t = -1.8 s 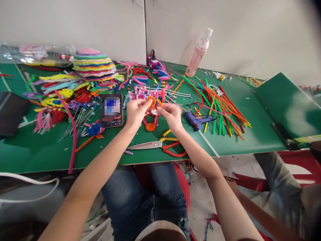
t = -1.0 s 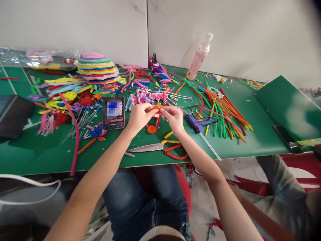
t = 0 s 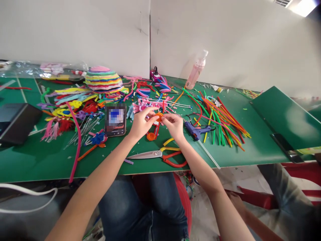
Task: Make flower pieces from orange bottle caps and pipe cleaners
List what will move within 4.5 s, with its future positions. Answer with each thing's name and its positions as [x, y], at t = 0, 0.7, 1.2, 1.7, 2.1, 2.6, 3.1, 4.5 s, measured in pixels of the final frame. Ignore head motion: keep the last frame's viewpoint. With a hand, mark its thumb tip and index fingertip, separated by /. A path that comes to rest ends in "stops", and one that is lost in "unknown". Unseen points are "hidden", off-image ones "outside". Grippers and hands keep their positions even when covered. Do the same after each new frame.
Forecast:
round orange cap-shaped piece: [159, 116] [160, 117] [159, 120] [159, 120] [157, 121] [157, 118] [158, 116] [156, 129]
left hand: [159, 117]/[158, 111] [160, 118]/[159, 112] [159, 118]/[159, 117] [158, 117]/[159, 115] [157, 118]/[157, 120] [146, 103]/[150, 107] [159, 115]/[154, 122] [102, 87]/[117, 102]

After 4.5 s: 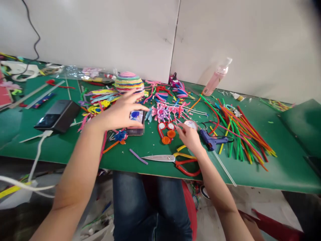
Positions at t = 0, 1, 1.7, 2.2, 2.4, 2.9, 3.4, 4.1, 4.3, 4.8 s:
left hand: [135, 93]/[142, 105] [131, 125]/[137, 125] [131, 126]/[138, 126] [121, 118]/[125, 112] [126, 115]/[126, 108] [138, 124]/[136, 115] [134, 123]/[128, 111] [125, 120]/[132, 117] [129, 127]/[137, 124] [130, 128]/[137, 126]
right hand: [177, 127]/[176, 128] [178, 127]/[178, 123] [177, 128]/[177, 125] [181, 124]/[182, 122] [190, 119]/[191, 118] [201, 126]/[204, 122] [200, 127]/[202, 125] [196, 129]/[197, 126] [194, 130]/[195, 127] [192, 132]/[192, 129]

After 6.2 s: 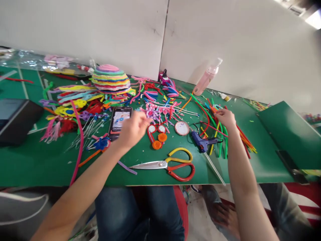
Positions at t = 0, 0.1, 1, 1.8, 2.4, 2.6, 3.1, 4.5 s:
long orange pipe cleaner: hidden hidden [224, 119] [225, 118] [222, 118] [206, 112] [176, 128] [186, 139]
left hand: [150, 118]/[146, 118] [120, 113]/[125, 111] [115, 133]/[123, 129] [109, 130]/[116, 125] [108, 126]/[111, 120] [130, 117]/[134, 111] [151, 115]/[154, 115] [165, 133]/[163, 134]
right hand: [215, 115]/[215, 114] [214, 116]/[216, 114] [219, 119]/[220, 119] [223, 114]/[222, 113] [214, 113]/[213, 113] [206, 115]/[204, 115] [172, 130]/[169, 128] [167, 138]/[166, 133]

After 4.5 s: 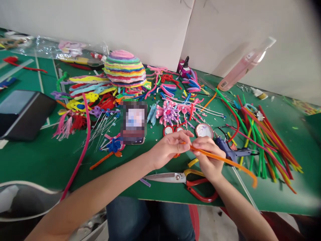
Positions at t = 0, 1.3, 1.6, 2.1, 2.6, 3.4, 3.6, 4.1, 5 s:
long orange pipe cleaner: [225, 161] [227, 128] [234, 126] [250, 131] [246, 131] [255, 155] [243, 154] [246, 153] [263, 163]
left hand: [193, 147]/[188, 146] [194, 163]/[189, 160] [192, 163]/[186, 159] [194, 160]/[187, 150] [199, 144]/[192, 146] [192, 142]/[189, 145] [191, 142]/[189, 145] [192, 142]/[188, 144] [124, 122]/[134, 117]
right hand: [192, 151]/[193, 147] [192, 158]/[191, 158] [189, 160]/[187, 157] [190, 155]/[189, 154] [195, 144]/[193, 143] [195, 144]/[192, 142] [194, 143]/[192, 142] [194, 143]/[191, 142] [199, 141]/[195, 139]

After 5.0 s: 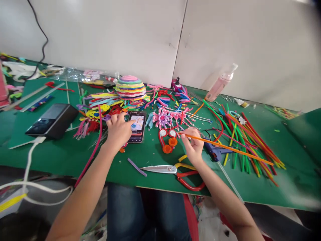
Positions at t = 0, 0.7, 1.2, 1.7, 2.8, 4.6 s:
long orange pipe cleaner: [224, 147] [231, 146] [226, 144] [228, 143] [224, 140] [198, 136]
left hand: [128, 125]/[135, 122] [124, 138]/[134, 133] [126, 133]/[134, 132] [124, 138]/[134, 136] [176, 120]/[176, 119] [165, 114]/[162, 116]
right hand: [182, 135]/[179, 135] [185, 132]/[181, 133] [184, 133]/[180, 134] [183, 133]/[180, 136] [189, 129]/[186, 128] unknown

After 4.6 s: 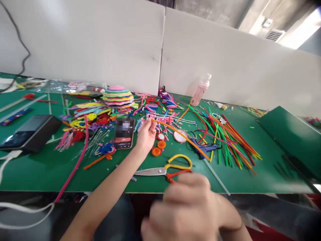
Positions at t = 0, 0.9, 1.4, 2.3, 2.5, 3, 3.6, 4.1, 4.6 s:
long orange pipe cleaner: [183, 135] [180, 106] [187, 102] [189, 102] [196, 102] [205, 126] [194, 126] [197, 130] [206, 131]
left hand: [151, 118]/[149, 119] [166, 130]/[167, 130] [121, 126]/[124, 121] [122, 126]/[126, 123] [122, 118]/[125, 112] [168, 125]/[168, 127] [167, 127]/[165, 129] [161, 121]/[165, 122] [159, 124]/[165, 120]

